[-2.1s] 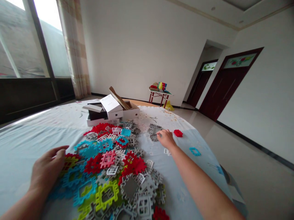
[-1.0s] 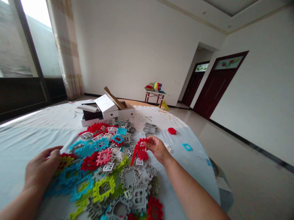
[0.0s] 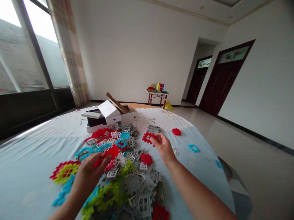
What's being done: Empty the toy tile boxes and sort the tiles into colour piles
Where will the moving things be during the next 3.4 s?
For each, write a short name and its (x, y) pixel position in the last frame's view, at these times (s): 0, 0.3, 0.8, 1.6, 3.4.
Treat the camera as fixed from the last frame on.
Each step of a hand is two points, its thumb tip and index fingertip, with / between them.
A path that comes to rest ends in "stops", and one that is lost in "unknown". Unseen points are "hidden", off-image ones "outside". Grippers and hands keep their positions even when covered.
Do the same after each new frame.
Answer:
small red square tile: (148, 137) (141, 156) (142, 155) (171, 133) (161, 133)
left hand: (111, 160)/(108, 163) (113, 162)/(113, 159) (112, 163)/(114, 156) (108, 164)/(112, 156) unknown
right hand: (149, 140)/(152, 139) (148, 155)/(142, 155) (140, 163)/(142, 153) (172, 133)/(172, 128) (163, 139)/(164, 132)

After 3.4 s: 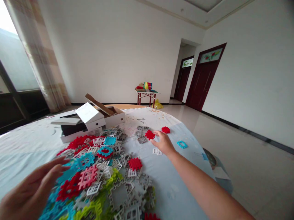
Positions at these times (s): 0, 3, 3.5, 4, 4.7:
small red square tile: (150, 134) (163, 131) stops
red gear-shaped tile: (135, 163) (139, 154) (161, 129) (165, 130) (165, 130)
white window tile: (118, 164) (118, 164) (118, 164) (118, 164) (102, 179)
right hand: (152, 141)/(153, 133) (141, 161)/(140, 149) (161, 132)/(163, 128) (152, 138)/(151, 134) (105, 176)/(102, 172)

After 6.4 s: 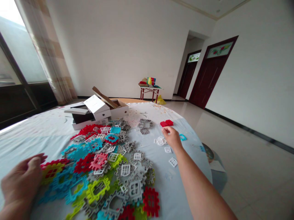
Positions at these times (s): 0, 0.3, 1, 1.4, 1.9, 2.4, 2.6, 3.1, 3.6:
white window tile: (173, 162) (173, 162) (173, 162) (173, 162) (173, 162) (173, 162) (172, 160) (164, 152) (165, 150)
small grey square tile: (136, 147) (139, 149) (147, 153) (148, 146) (146, 124) stops
right hand: (163, 129)/(162, 130) (153, 138)/(152, 138) (147, 151)/(144, 150) (149, 145)/(146, 142) (148, 127)/(148, 123) (161, 153)/(162, 149) (173, 167)/(170, 157) (155, 149)/(154, 143) (109, 146)/(109, 141)

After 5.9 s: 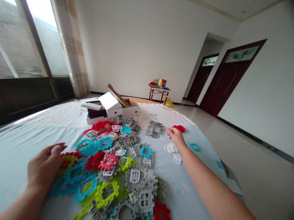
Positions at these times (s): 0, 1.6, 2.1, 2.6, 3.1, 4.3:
glossy pinkish-red square tile: (108, 162) (164, 131) (177, 127) stops
white arched window tile: (135, 176) (135, 176) (135, 176) (135, 176) (135, 177) (156, 157)
right hand: (167, 131)/(166, 129) (168, 133)/(166, 131) (181, 128)/(182, 124) (167, 134)/(165, 133) (133, 179)/(131, 169) (155, 159)/(150, 159)

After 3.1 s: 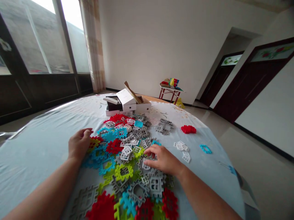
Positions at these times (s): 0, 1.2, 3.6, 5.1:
blue square frame tile: (156, 144) (156, 144) (156, 144) (197, 146)
white arched window tile: (147, 164) (165, 151) (180, 145) (180, 145)
right hand: (146, 164)/(144, 156) (164, 152)/(160, 152) (186, 142)/(184, 140) (197, 149)/(198, 145)

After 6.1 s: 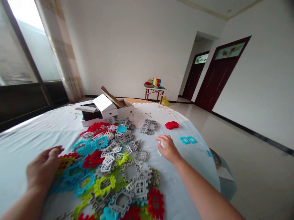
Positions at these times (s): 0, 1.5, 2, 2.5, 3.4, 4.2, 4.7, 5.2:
heap of mixed-colour toy tiles: (109, 171) (108, 177) (112, 170) (117, 153) (116, 164) (114, 174) (111, 179) (107, 179)
right hand: (158, 144)/(155, 139) (121, 213)/(115, 185) (129, 188)/(126, 162) (136, 164)/(139, 148) (134, 163)/(138, 145) (140, 155)/(140, 143) outside (106, 209)/(101, 191)

